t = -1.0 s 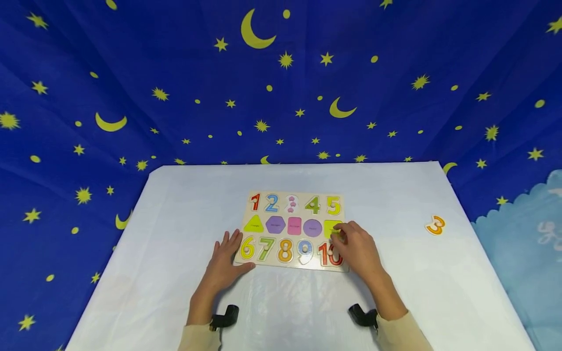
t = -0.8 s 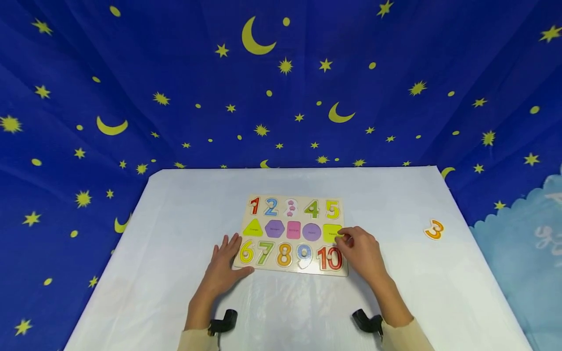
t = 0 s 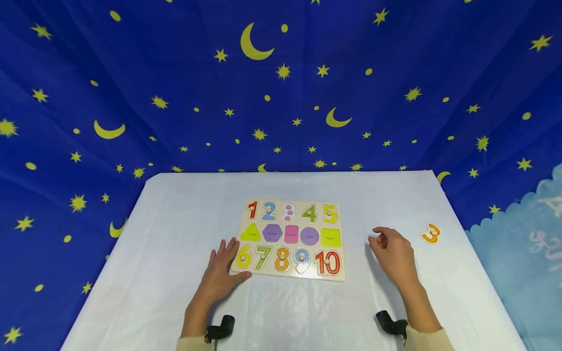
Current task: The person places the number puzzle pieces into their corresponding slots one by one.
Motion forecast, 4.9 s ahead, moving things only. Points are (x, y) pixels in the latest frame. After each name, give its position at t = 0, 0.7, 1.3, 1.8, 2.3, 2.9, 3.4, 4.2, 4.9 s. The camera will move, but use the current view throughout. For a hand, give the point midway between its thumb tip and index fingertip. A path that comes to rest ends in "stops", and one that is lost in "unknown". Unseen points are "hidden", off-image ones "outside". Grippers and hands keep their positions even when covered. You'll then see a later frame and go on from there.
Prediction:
orange number 3 puzzle piece: (431, 233) (431, 233) (431, 232) (431, 232) (431, 232) (421, 229) (407, 228) (386, 225) (373, 221)
right hand: (370, 234) (391, 232) (418, 229) (431, 230) (433, 233) (424, 229) (410, 226) (388, 223) (375, 219)

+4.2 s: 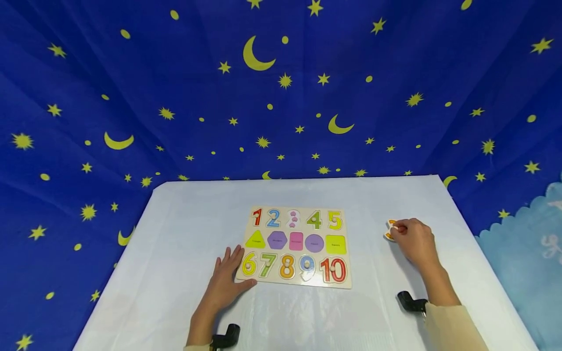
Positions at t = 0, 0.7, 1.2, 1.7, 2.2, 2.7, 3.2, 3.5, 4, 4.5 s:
orange number 3 puzzle piece: (392, 230) (379, 226) (367, 226) (354, 225) (342, 221) (330, 219) (318, 218) (312, 219) (301, 218) (296, 218)
right hand: (394, 228) (380, 224) (369, 223) (356, 222) (345, 218) (330, 217) (317, 217) (311, 217) (301, 216) (296, 217)

